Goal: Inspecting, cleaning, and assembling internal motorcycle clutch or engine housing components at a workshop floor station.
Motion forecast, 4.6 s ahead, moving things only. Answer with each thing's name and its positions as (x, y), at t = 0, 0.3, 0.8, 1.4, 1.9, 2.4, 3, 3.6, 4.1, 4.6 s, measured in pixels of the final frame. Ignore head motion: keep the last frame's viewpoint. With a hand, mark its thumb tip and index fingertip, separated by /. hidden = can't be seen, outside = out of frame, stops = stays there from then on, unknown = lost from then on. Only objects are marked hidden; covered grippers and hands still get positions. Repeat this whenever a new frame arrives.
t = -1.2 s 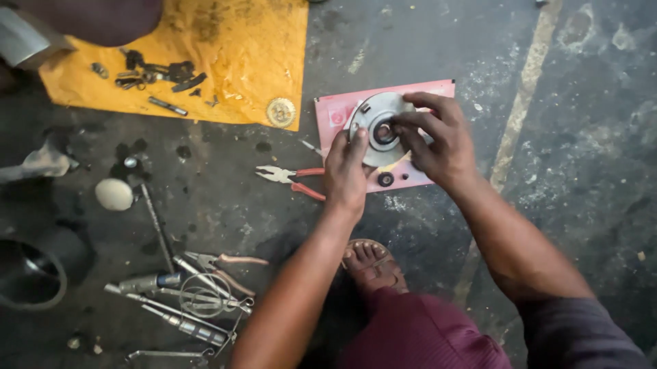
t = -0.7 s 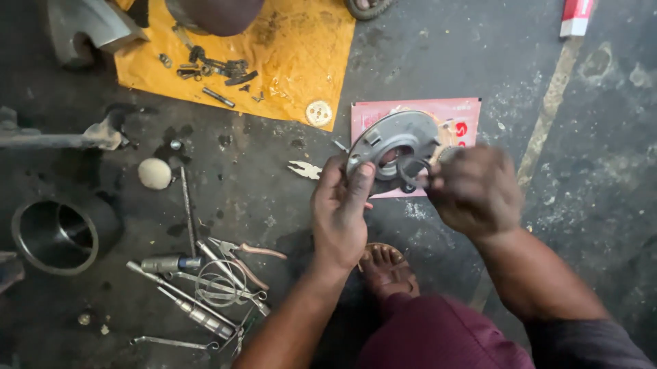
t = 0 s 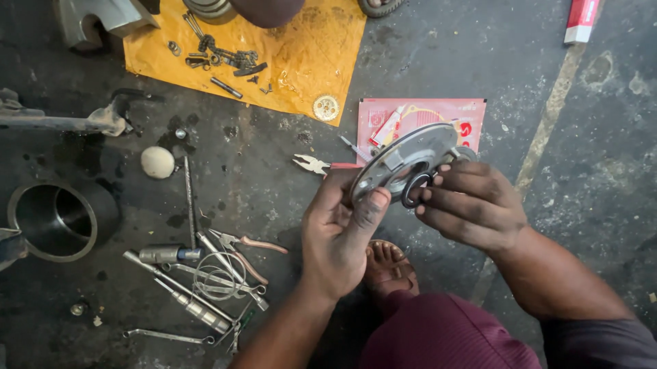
round grey metal cover plate: (402, 164) (395, 163) (373, 170) (368, 171) (368, 173) (364, 176) (369, 174) (370, 178) (376, 195) (470, 97)
black rubber oil seal ring: (418, 190) (402, 174) (378, 173) (370, 178) (368, 181) (368, 184) (371, 180) (369, 182) (377, 196) (469, 98)
left hand: (376, 199)/(379, 185) (368, 182)/(376, 164) (374, 186)/(360, 156) (374, 188)/(345, 150) (372, 187)/(347, 157) (365, 180)/(349, 173) (362, 186)/(348, 152) (366, 188)/(346, 143) (361, 185)/(351, 158) (348, 237)/(324, 220)
right hand: (416, 197)/(420, 208) (422, 183)/(431, 173) (386, 166)/(390, 153) (391, 178)/(388, 131) (387, 181)/(387, 144) (378, 182)/(388, 150) (384, 182)/(389, 143) (379, 190)/(382, 146) (373, 189)/(382, 160) (476, 100)/(486, 71)

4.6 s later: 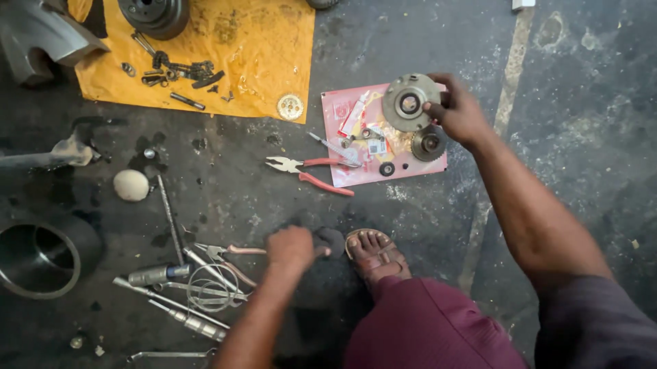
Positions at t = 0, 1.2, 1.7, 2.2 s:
round grey metal cover plate: (411, 103) outside stops
black rubber oil seal ring: (410, 104) outside stops

